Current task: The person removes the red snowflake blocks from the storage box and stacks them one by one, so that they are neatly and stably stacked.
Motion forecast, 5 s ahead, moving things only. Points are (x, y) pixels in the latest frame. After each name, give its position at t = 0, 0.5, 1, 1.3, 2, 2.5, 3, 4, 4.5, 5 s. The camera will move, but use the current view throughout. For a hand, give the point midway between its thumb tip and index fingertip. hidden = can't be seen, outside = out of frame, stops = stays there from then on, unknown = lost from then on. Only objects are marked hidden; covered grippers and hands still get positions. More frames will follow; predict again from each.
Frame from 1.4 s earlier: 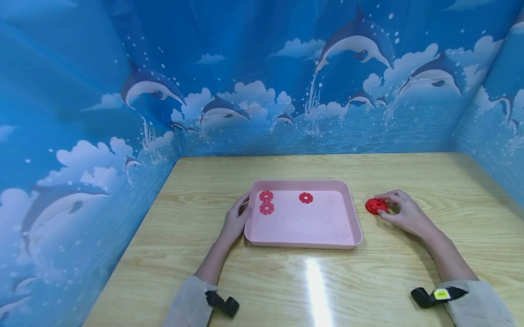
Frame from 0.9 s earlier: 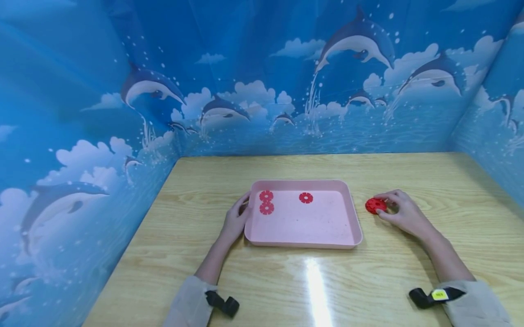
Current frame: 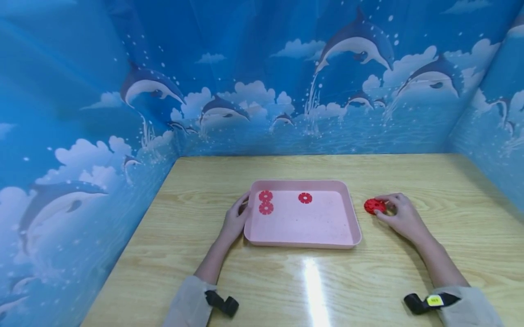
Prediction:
right hand: (377, 206) (377, 207) (377, 207) (376, 207) (376, 206) (376, 206) (376, 206) (373, 203) (327, 197) (275, 203)

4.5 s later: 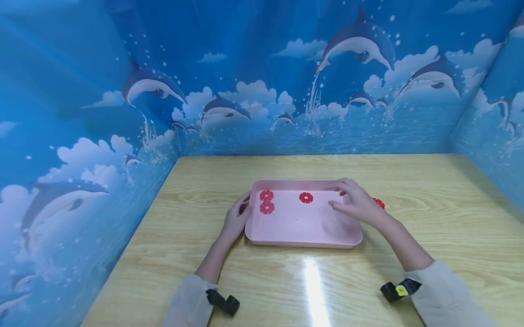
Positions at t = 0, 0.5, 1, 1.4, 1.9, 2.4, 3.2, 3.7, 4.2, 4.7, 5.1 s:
red snowflake block: (267, 208) (267, 208) (267, 208) (267, 207) (275, 202) (298, 200) (341, 193) (368, 191) (377, 194) (379, 199) (378, 203)
right hand: (328, 196) (276, 202) (267, 210) (267, 209) (276, 205) (298, 201) (344, 197) (369, 195) (379, 197) (383, 202) (382, 205)

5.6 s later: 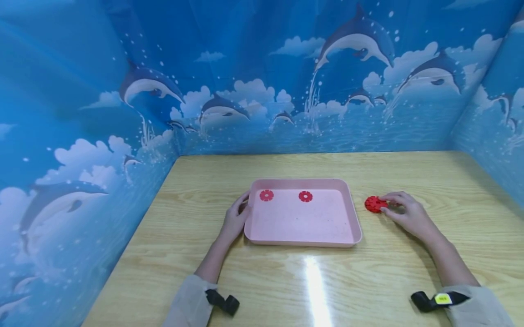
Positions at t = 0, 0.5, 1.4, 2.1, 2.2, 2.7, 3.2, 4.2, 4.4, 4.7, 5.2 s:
right hand: (381, 204) (380, 204) (381, 202) (380, 202) (380, 202) (380, 201) (379, 196) (280, 190) (273, 192) (268, 196) (268, 196)

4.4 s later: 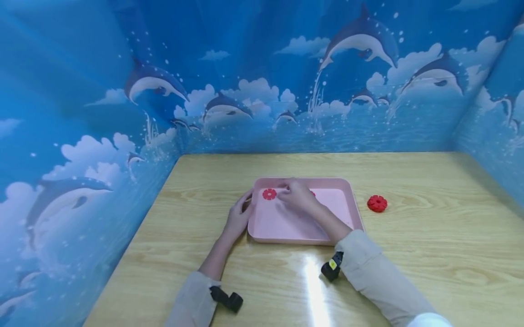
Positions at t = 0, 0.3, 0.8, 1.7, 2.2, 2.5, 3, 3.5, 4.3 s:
red snowflake block: (269, 194) (269, 194) (270, 194) (269, 194) (270, 191) (281, 190) (313, 194) (345, 193) (382, 194)
right hand: (276, 191) (272, 195) (271, 195) (268, 195) (269, 192) (281, 191) (313, 196) (348, 197) (385, 199)

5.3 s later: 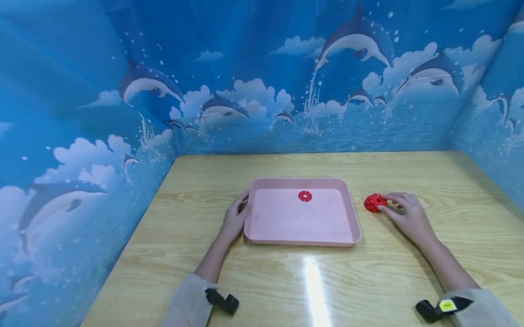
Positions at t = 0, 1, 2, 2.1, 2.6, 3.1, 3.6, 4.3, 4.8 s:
right hand: (381, 203) (379, 204) (379, 204) (379, 204) (379, 204) (376, 200) (329, 195) (305, 196) (304, 197)

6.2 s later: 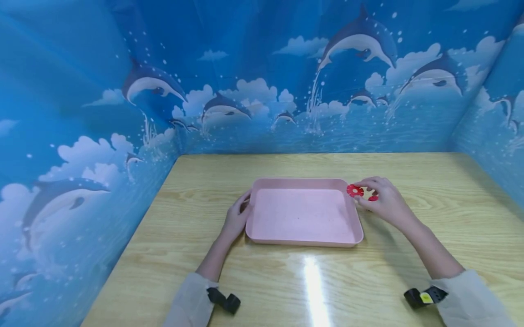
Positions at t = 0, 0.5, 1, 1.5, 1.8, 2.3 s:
red snowflake block: (355, 191) (375, 192) (381, 196) (379, 201) (379, 202) hidden
right hand: (356, 192) (375, 193) (383, 198) stops

